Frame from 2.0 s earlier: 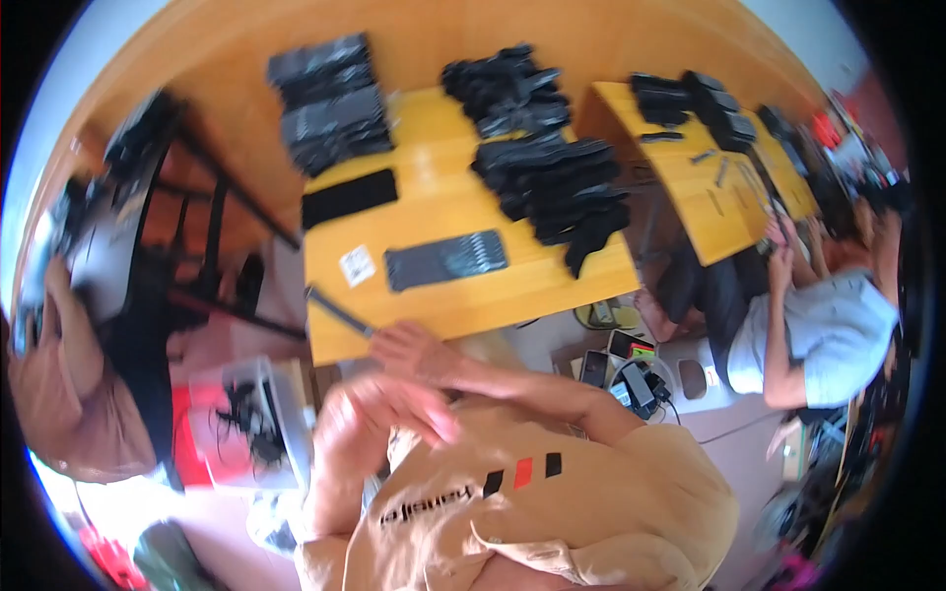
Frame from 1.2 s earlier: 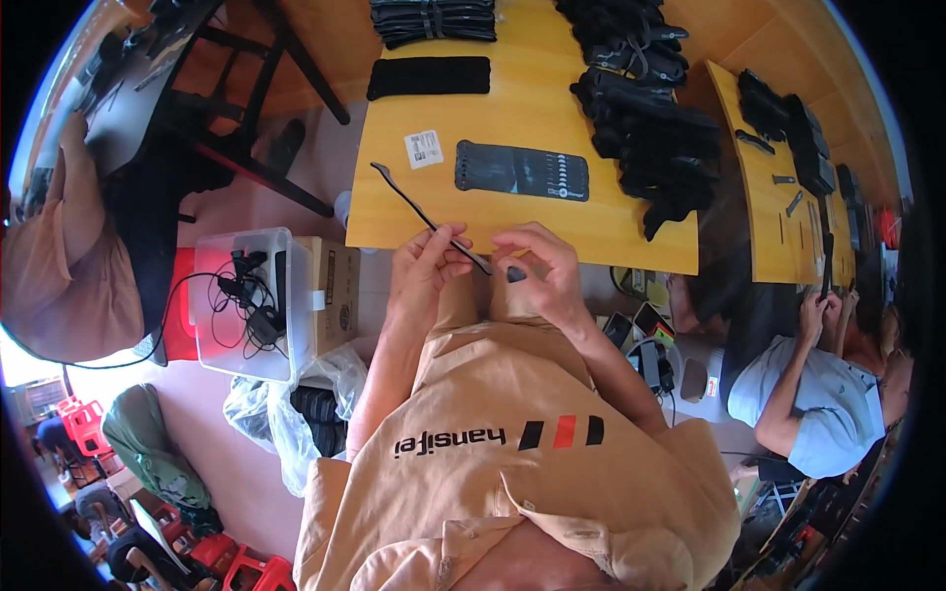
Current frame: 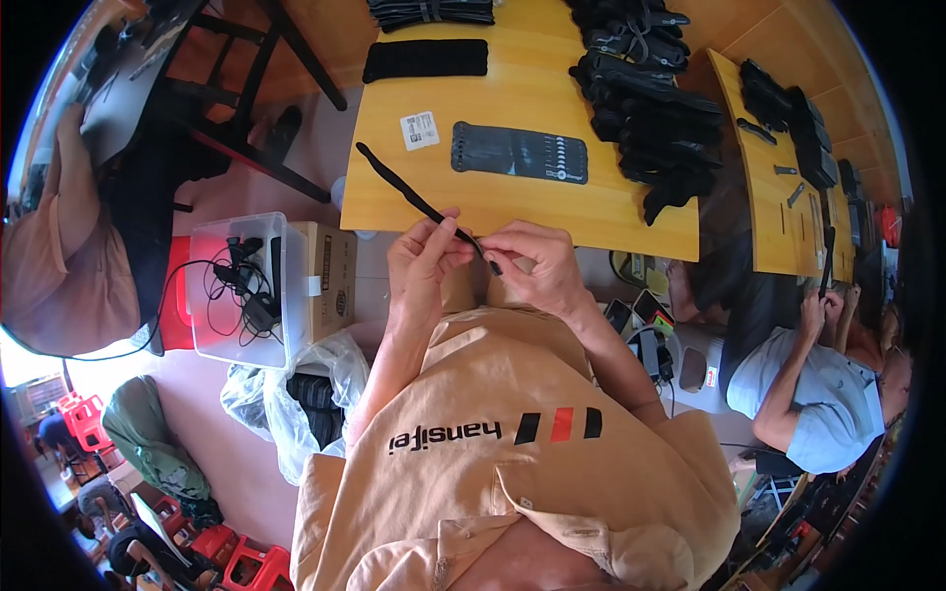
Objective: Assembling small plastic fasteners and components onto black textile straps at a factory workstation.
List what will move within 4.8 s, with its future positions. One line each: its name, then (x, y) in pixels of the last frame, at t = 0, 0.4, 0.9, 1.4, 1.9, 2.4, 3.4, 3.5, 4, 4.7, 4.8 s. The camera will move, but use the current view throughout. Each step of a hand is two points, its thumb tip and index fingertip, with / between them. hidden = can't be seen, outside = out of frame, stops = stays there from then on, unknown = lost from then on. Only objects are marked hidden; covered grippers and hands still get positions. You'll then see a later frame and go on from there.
black strap with white logo: (418, 202) (418, 202) (414, 204) (391, 214) (405, 197) (408, 197) (408, 197) (408, 196) (406, 195) (391, 197) (391, 197)
black strap with white logo: (418, 202) (418, 202) (414, 204) (391, 214) (405, 197) (408, 197) (408, 197) (408, 196) (406, 195) (391, 197) (391, 197)
left hand: (448, 221)/(458, 212) (449, 221)/(455, 211) (441, 224)/(452, 214) (433, 242)/(414, 249) (441, 251)/(434, 237) (432, 249)/(434, 244) (421, 249)/(426, 245) (421, 249)/(426, 246) (422, 249)/(426, 247) (420, 243)/(423, 243) (422, 240)/(426, 244)
right hand: (492, 254)/(485, 243) (493, 254)/(488, 242) (489, 253)/(485, 246) (466, 242)/(463, 236) (457, 242)/(454, 238) (448, 250)/(445, 244) (442, 248)/(437, 239) (441, 249)/(436, 240) (441, 253)/(435, 242) (433, 252)/(442, 249) (433, 249)/(441, 246)

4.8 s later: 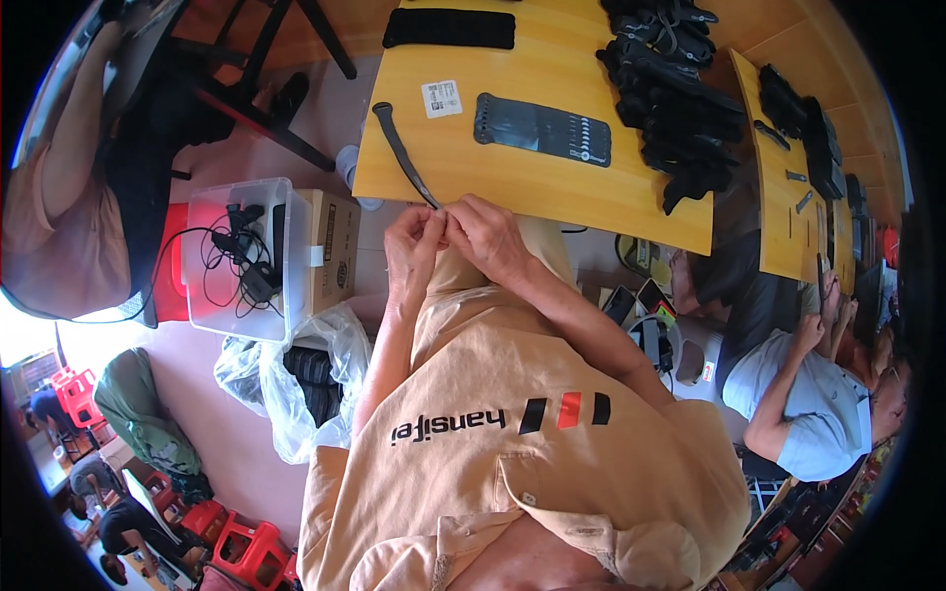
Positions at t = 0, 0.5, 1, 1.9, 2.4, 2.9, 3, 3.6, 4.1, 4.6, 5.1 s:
black strap with white logo: (406, 165) (398, 164) (401, 162) (415, 161) (425, 159) (420, 160) (420, 161) (390, 197) hidden hidden hidden
black strap with white logo: (406, 165) (398, 164) (401, 162) (415, 161) (425, 159) (420, 160) (420, 160) (389, 196) (418, 213) (455, 235) (461, 228)
left hand: (437, 212)/(440, 217) (440, 209)/(435, 220) (437, 210)/(441, 216) (435, 218)/(443, 220) (431, 225)/(429, 233) (430, 223)/(423, 225) (430, 221)/(426, 229) (439, 214)/(422, 229) (422, 227)/(419, 257) (431, 226)/(430, 265) (451, 219)/(453, 249)
right hand: (449, 222)/(458, 220) (454, 211)/(458, 212) (453, 215)/(457, 216) (451, 221)/(454, 223) (442, 236)/(449, 228) (447, 218)/(450, 215) (447, 216)/(448, 212) (448, 214)/(443, 221) (435, 247)/(438, 251) (473, 225)/(478, 241) (474, 214)/(475, 235)

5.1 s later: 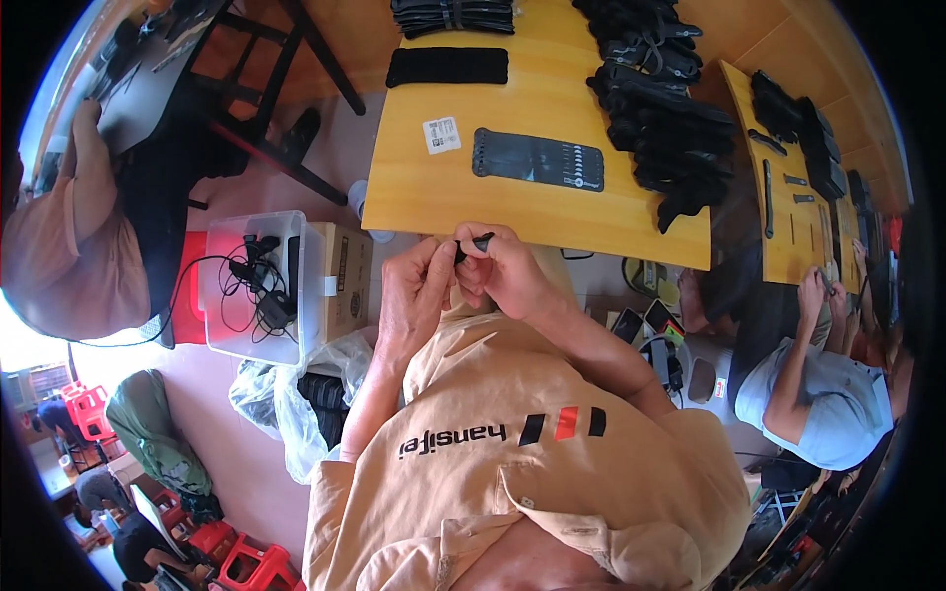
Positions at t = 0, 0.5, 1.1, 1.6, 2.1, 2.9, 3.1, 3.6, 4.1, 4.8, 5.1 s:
black strap with white logo: hidden (453, 266) (243, 220) (380, 176) (410, 186) (406, 178) stops
black strap with white logo: (460, 254) (478, 259) (579, 262) (580, 263) (585, 288) (568, 265) (550, 255) (533, 192) stops
left hand: (450, 246)/(454, 274) (427, 251)/(422, 285) (220, 225)/(238, 240) (386, 207)/(398, 208) (405, 225)/(436, 243) (549, 287)/(550, 283) (502, 258)/(500, 263) (477, 182)/(475, 187) (478, 176)/(470, 178) stops
right hand: (471, 240)/(473, 260) (506, 248)/(501, 260) (624, 237)/(622, 257) (617, 249)/(613, 269) (613, 268)/(605, 267) (619, 257)/(615, 238) (619, 246)/(616, 236) (601, 201)/(599, 196) stops

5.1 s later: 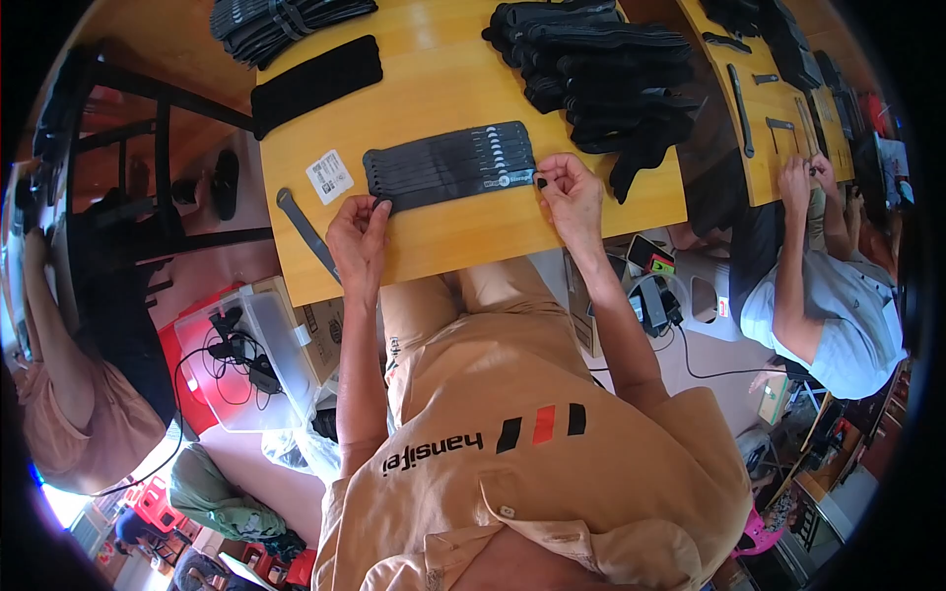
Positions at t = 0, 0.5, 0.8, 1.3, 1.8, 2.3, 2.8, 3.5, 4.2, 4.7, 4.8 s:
black strap with white logo: (452, 189) (453, 190) (453, 190) (451, 191) (450, 192) (446, 191) (444, 188) (452, 182) (421, 195) (345, 188) (276, 211)
right hand: (543, 182)/(540, 169) (535, 181)/(539, 172) (529, 180)/(539, 174) (531, 181)/(527, 169) (508, 184)/(513, 172) (509, 177)/(502, 172) (502, 170)/(488, 165) (509, 158)/(494, 149) (508, 150)/(496, 121) (490, 153)/(488, 116) unknown

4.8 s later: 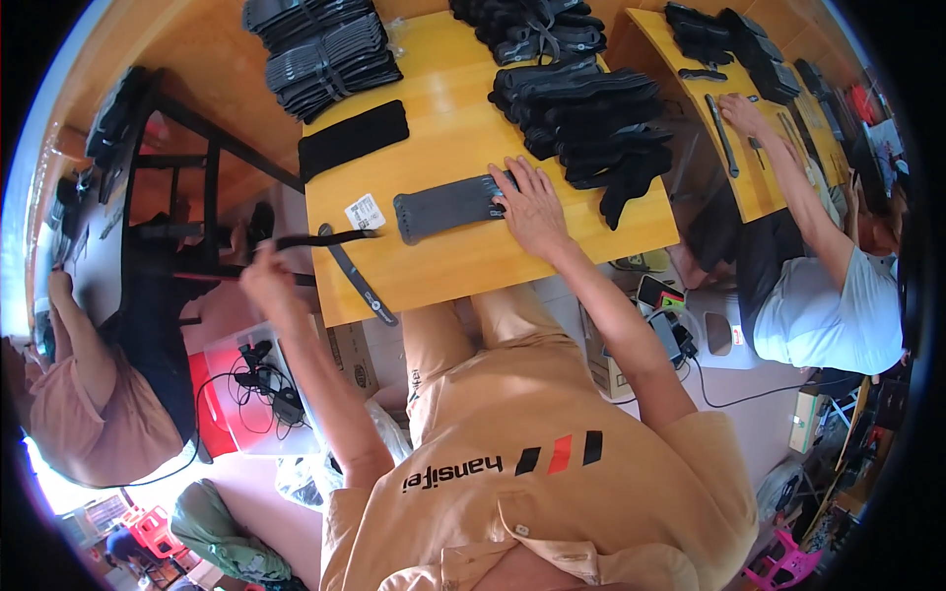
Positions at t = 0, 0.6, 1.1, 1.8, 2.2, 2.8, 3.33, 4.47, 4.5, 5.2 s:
black strap with white logo: (318, 239) (298, 269) (332, 304) (469, 316) (494, 303) (478, 257) (469, 225) stops
left hand: (266, 238)/(277, 259) (242, 278)/(261, 295) (287, 296)/(304, 307) (470, 316)/(446, 285) (468, 338)/(473, 330) (418, 268)/(424, 273) (412, 240)/(407, 242) stops

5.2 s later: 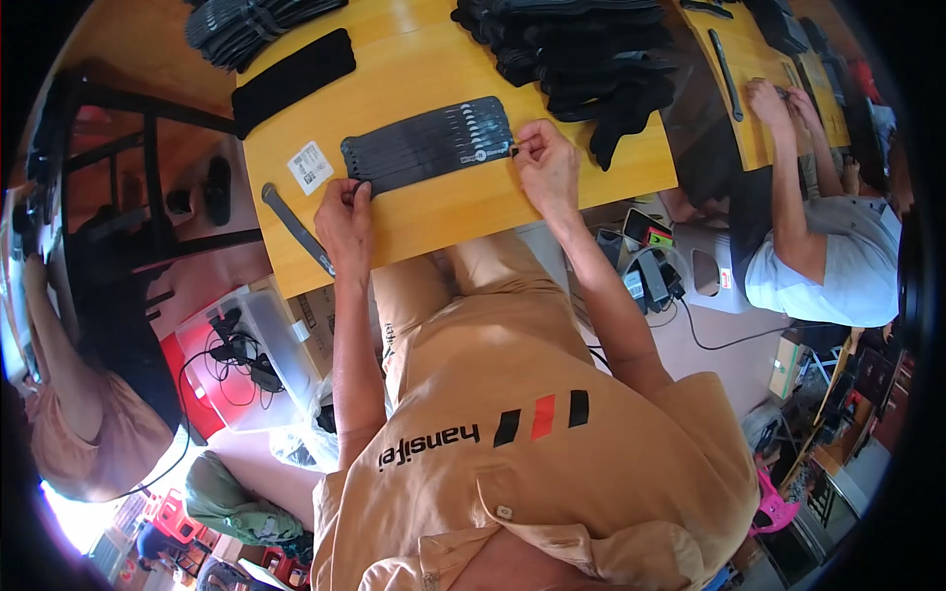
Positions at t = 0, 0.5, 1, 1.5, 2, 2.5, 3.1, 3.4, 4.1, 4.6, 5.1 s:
black strap with white logo: (299, 230) (299, 230) (299, 230) (299, 230) (299, 230) (308, 251) (279, 243) (161, 292) (417, 249) (434, 175) (441, 175)
left hand: (364, 185)/(356, 188) (364, 183)/(353, 188) (347, 182)/(325, 167) (431, 164)/(389, 118) (278, 194)/(246, 174) (270, 256)/(260, 254) (237, 259)/(227, 260) (143, 331)/(140, 333) (339, 257)/(326, 251) (367, 191)/(366, 187) (372, 191)/(366, 190)
right hand: (520, 152)/(519, 141) (520, 149)/(519, 139) (515, 146)/(514, 129) (441, 149)/(448, 103) (509, 131)/(501, 111) (431, 243)/(415, 203) (377, 210)/(352, 156) (383, 217)/(358, 171) (500, 249)/(479, 246) (509, 162)/(499, 156) (512, 156)/(511, 148)

